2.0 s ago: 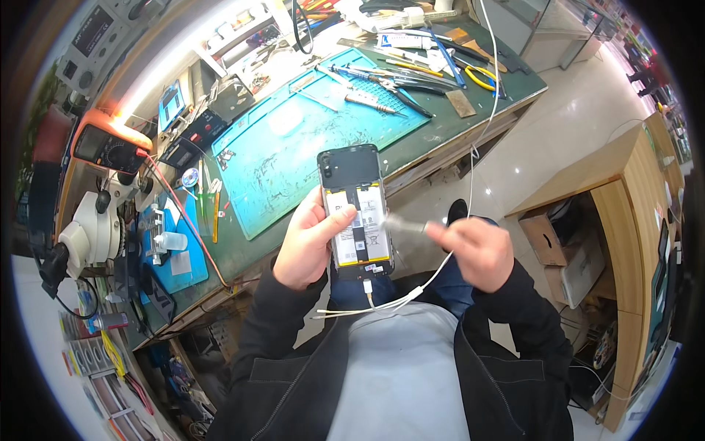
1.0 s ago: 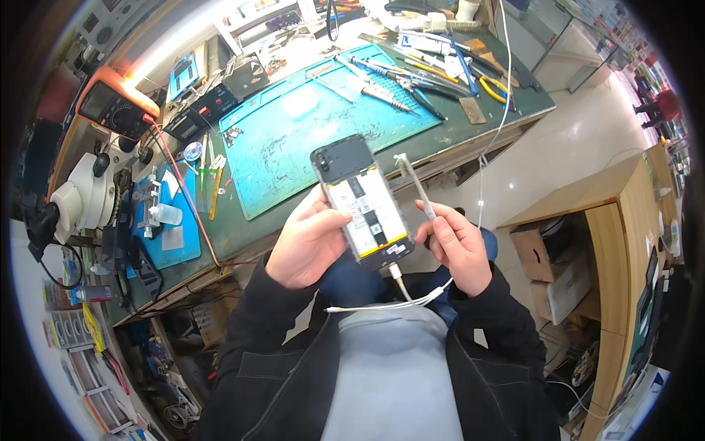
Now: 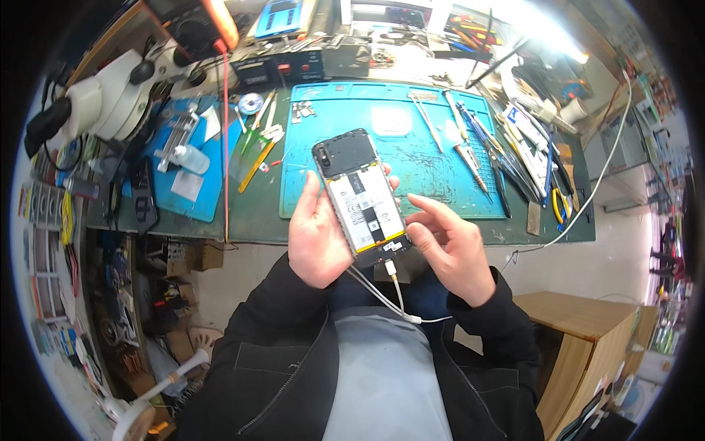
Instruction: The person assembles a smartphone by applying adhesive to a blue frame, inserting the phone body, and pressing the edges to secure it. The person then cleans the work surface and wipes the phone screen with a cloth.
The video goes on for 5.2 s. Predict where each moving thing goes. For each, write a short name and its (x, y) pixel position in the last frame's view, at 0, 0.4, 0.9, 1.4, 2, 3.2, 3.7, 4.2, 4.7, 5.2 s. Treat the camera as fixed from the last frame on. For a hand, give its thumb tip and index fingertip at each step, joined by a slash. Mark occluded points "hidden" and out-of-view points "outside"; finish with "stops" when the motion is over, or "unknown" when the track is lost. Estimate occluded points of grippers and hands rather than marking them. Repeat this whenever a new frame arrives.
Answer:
smartphone body with exposed battery: (361, 197) (365, 178) (379, 169) (385, 191) (374, 211) (386, 182) stops
blue phone back cover: (280, 18) (280, 18) (280, 18) (280, 18) (280, 18) hidden (272, 12) (333, 144) (294, 188) (293, 192)
blue toothbrush: (548, 168) (548, 168) (548, 168) (548, 168) (548, 168) (548, 168) (548, 168) (554, 163) (559, 158) (547, 241)
left hand: (308, 169)/(369, 156) (371, 203)/(373, 170) (332, 203)/(341, 209) (358, 213)/(360, 219) (354, 213)/(355, 196) (318, 15)/(284, 10) (266, 4)/(269, 5) (316, 145)/(325, 127) (286, 182)/(285, 152) (108, 199)/(88, 192)
right hand: (412, 231)/(412, 200) (404, 207)/(396, 186) (412, 203)/(405, 182) (420, 226)/(414, 199) (425, 229)/(394, 230) (403, 221)/(410, 195) (516, 172)/(521, 164) (542, 164)/(542, 162) (559, 170)/(565, 157) (541, 265)/(553, 236)

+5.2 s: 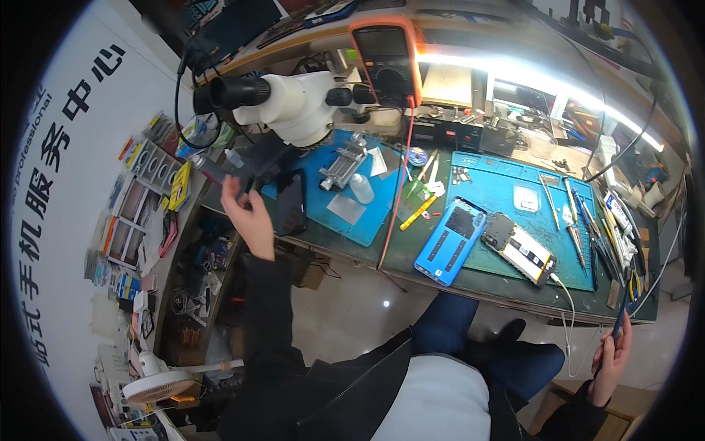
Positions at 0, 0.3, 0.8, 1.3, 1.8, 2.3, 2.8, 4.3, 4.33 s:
blue phone back cover: (451, 241) (451, 241) (451, 241) (451, 241) (451, 241) (451, 241) (451, 241) (360, 297) (361, 298)
blue toothbrush: (620, 314) (589, 328) (478, 362) (401, 362) (396, 360) (391, 357) (406, 350) (397, 349) (398, 349)
small translucent squeeze bottle: (361, 189) (361, 189) (360, 187) (353, 307) (351, 307) (350, 302) (353, 194) (371, 189) (371, 189)
left hand: (253, 190)/(232, 176) (234, 186)/(222, 180) (370, 194)/(362, 169) (347, 306)/(367, 298) (345, 303)/(364, 295) (344, 299)/(362, 292) (358, 195)/(350, 174) (329, 262)/(387, 264) (332, 265)/(387, 267)
right hand: (612, 334)/(625, 310) (585, 353)/(595, 328) (487, 375)/(486, 343) (418, 366)/(403, 344) unknown

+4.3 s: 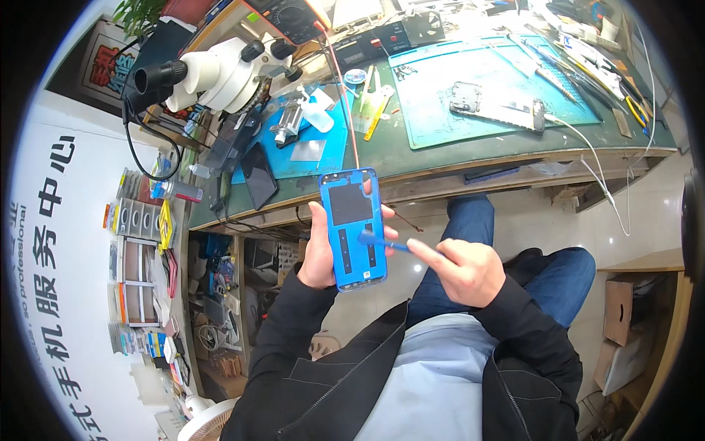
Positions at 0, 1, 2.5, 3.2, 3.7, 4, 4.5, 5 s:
blue phone back cover: (355, 228) (321, 184) (338, 187) (390, 213) (394, 228) (391, 229) (386, 231) (365, 195)
blue toothbrush: (405, 249) (404, 238) (392, 239) (397, 192) (423, 199) (463, 167) (453, 183) (423, 207)
left hand: (304, 198)/(369, 184) (264, 195)/(318, 137) (262, 197)/(329, 130) (324, 190)/(409, 164) (352, 182)/(423, 190) (352, 184)/(421, 192) (352, 184)/(414, 192) (322, 157)/(384, 149)
right hand: (448, 260)/(417, 235) (434, 268)/(411, 236) (437, 260)/(407, 234) (440, 227)/(419, 184) (468, 224)/(446, 182) (483, 213)/(462, 172) (479, 221)/(459, 182) (457, 245)/(434, 210)

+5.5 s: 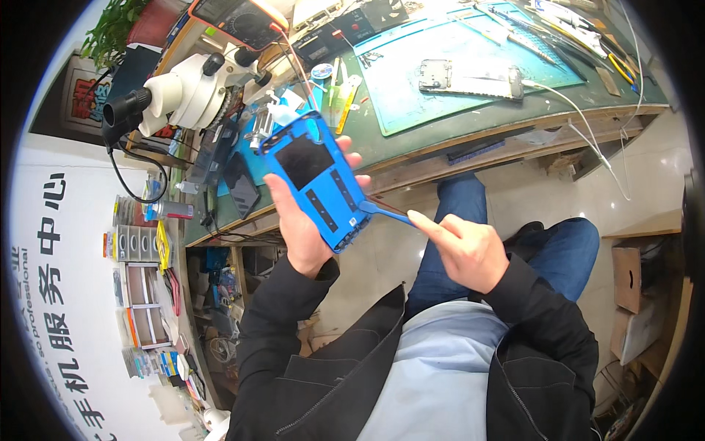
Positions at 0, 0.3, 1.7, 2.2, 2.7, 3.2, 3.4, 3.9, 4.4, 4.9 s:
blue phone back cover: (317, 182) (305, 177) (303, 187) (313, 171) (330, 170) (325, 173) (308, 169) (338, 179) (367, 191) (364, 204)
blue toothbrush: (407, 219) (400, 224) (431, 202) (430, 196) (385, 228) (398, 218) (414, 219) (385, 216) (393, 210) (455, 140)
left hand: (256, 174)/(322, 134) (240, 196)/(301, 127) (236, 224)/(293, 135) (283, 145)/(316, 125) (299, 148)/(327, 129) (275, 150)/(307, 121) (244, 164)/(294, 114) (278, 156)/(344, 125) (316, 163)/(385, 148) (315, 175)/(387, 161)
right hand: (442, 248)/(411, 218) (435, 249)/(408, 223) (460, 240)/(433, 208) (456, 238)/(441, 199) (440, 238)/(415, 211) (449, 235)/(428, 198) (460, 233)/(431, 200) (438, 233)/(402, 204) (440, 228)/(408, 195) (476, 190)/(453, 144)

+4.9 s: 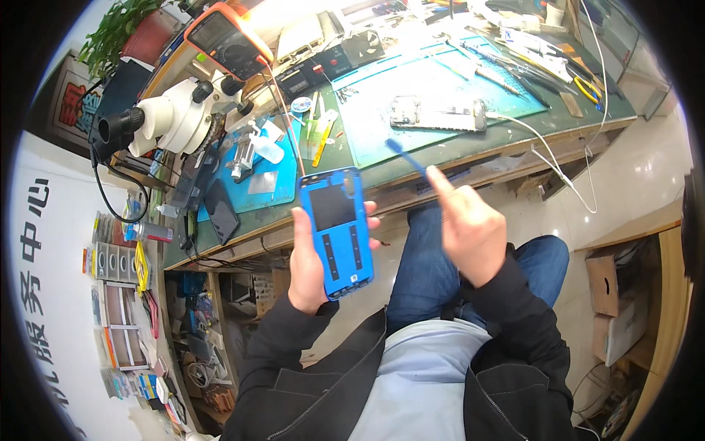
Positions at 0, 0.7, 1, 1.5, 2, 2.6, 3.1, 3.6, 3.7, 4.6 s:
blue phone back cover: (338, 233) (304, 244) (347, 230) (430, 165) (462, 167) (477, 140) (457, 127) (440, 116) (436, 122) (426, 162)
blue toothbrush: (423, 172) (497, 155) (551, 72) (536, 71) stops
left hand: (294, 206)/(359, 193) (257, 229)/(305, 200) (334, 215)/(353, 202) (416, 166)/(415, 147) (439, 160)/(440, 147) (394, 143)/(406, 145) (391, 149)/(402, 155) (387, 140)/(375, 120) (392, 143)/(373, 117) (402, 153)/(390, 138)
right hand: (441, 217)/(420, 177) (511, 181)/(505, 147) (565, 95)/(557, 72) (475, 187)/(462, 173) (507, 186)/(478, 180) (522, 146)/(484, 151) (488, 162)/(469, 120) (468, 134)/(454, 105) (464, 136)/(449, 110) (448, 136)/(445, 173)

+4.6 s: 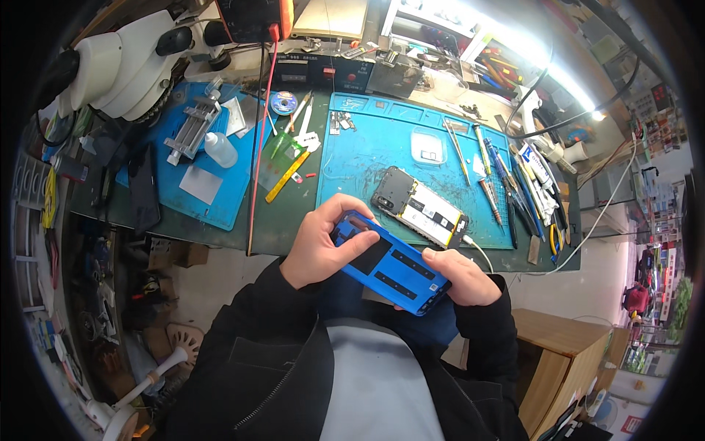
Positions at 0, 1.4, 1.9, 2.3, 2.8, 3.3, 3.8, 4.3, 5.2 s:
smartphone body with exposed battery: (420, 207) (420, 207) hidden hidden hidden hidden (430, 182) (429, 185) (432, 191)
blue phone back cover: (390, 262) (450, 208) (413, 208) (419, 210) (418, 208) (420, 190) (438, 176) (435, 182) (438, 189)
left hand: (372, 239)/(368, 216) (339, 178)/(338, 132) (352, 189)/(362, 151) (373, 219)/(404, 185) (359, 205)/(391, 184) (376, 175)/(402, 165) (394, 158)/(407, 151) (408, 179)/(423, 164) (414, 187)/(427, 174)
right hand: (425, 250)/(401, 277) (450, 257)/(466, 212) (424, 244)/(437, 200) (440, 255)/(466, 206) (425, 256)/(447, 215) (444, 226)/(452, 206) (460, 207)/(465, 190) (454, 209)/(462, 189) (469, 221)/(487, 201)

